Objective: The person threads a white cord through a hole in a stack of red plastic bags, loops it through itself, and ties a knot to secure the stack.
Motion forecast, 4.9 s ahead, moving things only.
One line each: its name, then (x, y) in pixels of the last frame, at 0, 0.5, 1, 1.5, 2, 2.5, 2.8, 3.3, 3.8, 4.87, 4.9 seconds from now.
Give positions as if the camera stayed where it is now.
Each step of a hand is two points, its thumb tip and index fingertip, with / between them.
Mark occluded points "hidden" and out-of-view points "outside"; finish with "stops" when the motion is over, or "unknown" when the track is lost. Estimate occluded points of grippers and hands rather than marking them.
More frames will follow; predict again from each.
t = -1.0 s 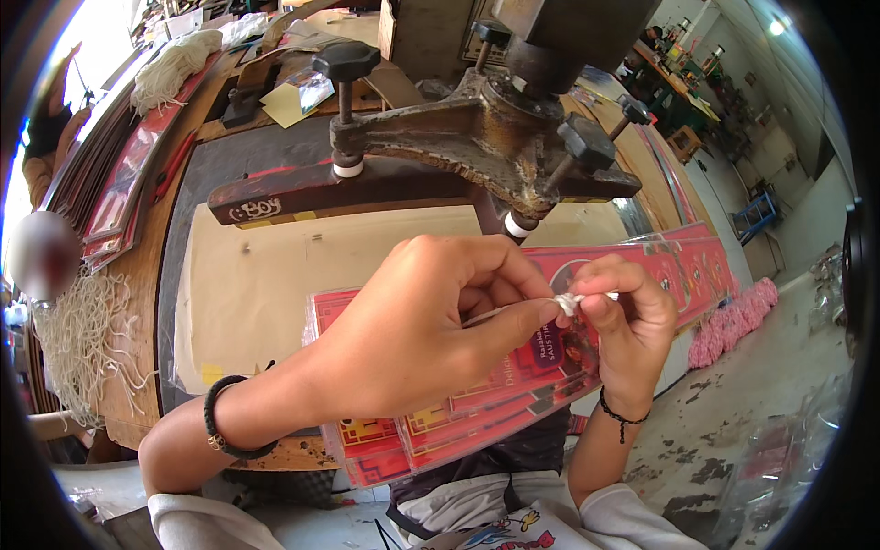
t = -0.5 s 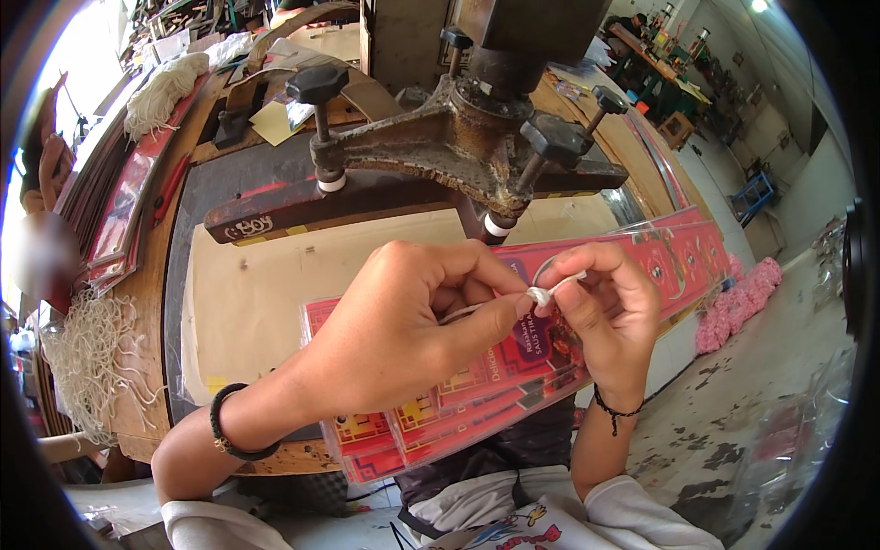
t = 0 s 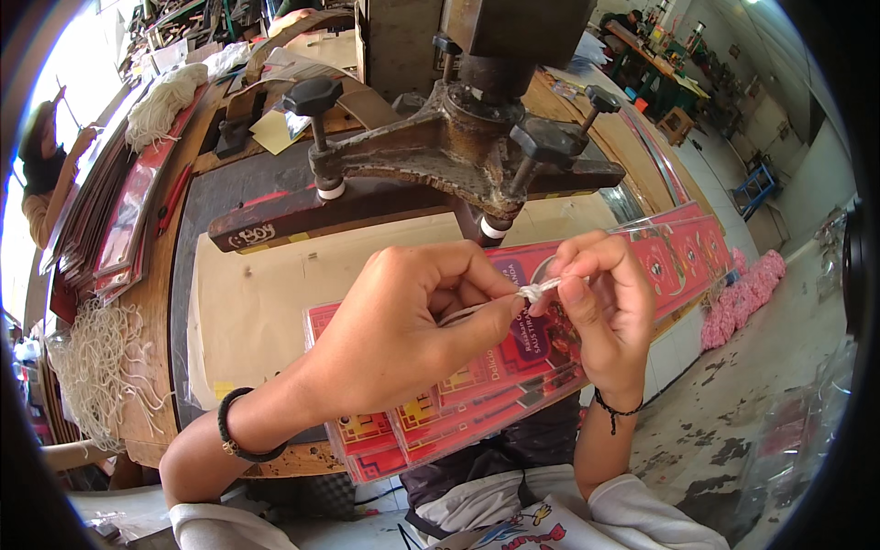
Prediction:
white cord: (531, 291) (524, 288) (530, 291) (522, 294) (528, 296) (516, 291) (497, 274) (509, 299) (501, 280) (540, 298) (534, 295)
left hand: (504, 314)/(499, 305) (508, 298)/(499, 303) (504, 313)/(499, 315) (497, 312)/(496, 309) (498, 319)/(492, 315) (504, 301)/(497, 302) (500, 276)/(495, 284) (502, 319)/(498, 310) (495, 288)/(496, 287) (507, 314)/(503, 301) (506, 314)/(501, 301)
right hand: (564, 287)/(563, 266) (547, 300)/(546, 275) (565, 286)/(560, 281) (567, 283)/(552, 259) (573, 274)/(569, 265) (578, 265)/(565, 258) (558, 300)/(544, 235) (546, 296)/(543, 275) (602, 269)/(581, 252) (553, 298)/(550, 266) (561, 292)/(555, 262)

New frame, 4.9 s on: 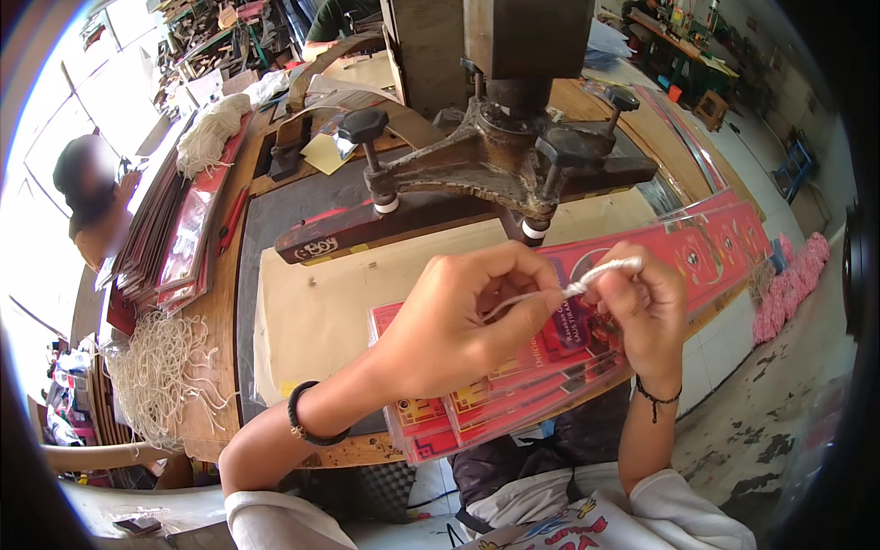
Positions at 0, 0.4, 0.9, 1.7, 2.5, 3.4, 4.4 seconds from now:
white cord: (575, 289) (576, 298) (567, 302) (564, 289) (586, 319) (598, 334) (598, 334)
stack of red plastic bags: (605, 300) (605, 300) (605, 300) (605, 300) (605, 300) (605, 300) (627, 294)
left hand: (546, 304)/(543, 294) (546, 310)/(546, 300) (545, 305)/(537, 301) (551, 287)/(549, 286) (550, 348)/(547, 299) (548, 414)/(560, 314) (539, 407)/(554, 330)
right hand: (595, 283)/(589, 256) (561, 315)/(567, 284) (562, 311)/(575, 291) (574, 289)/(575, 273) (620, 282)/(623, 251) (768, 215)/(767, 216) (733, 231)/(731, 218)

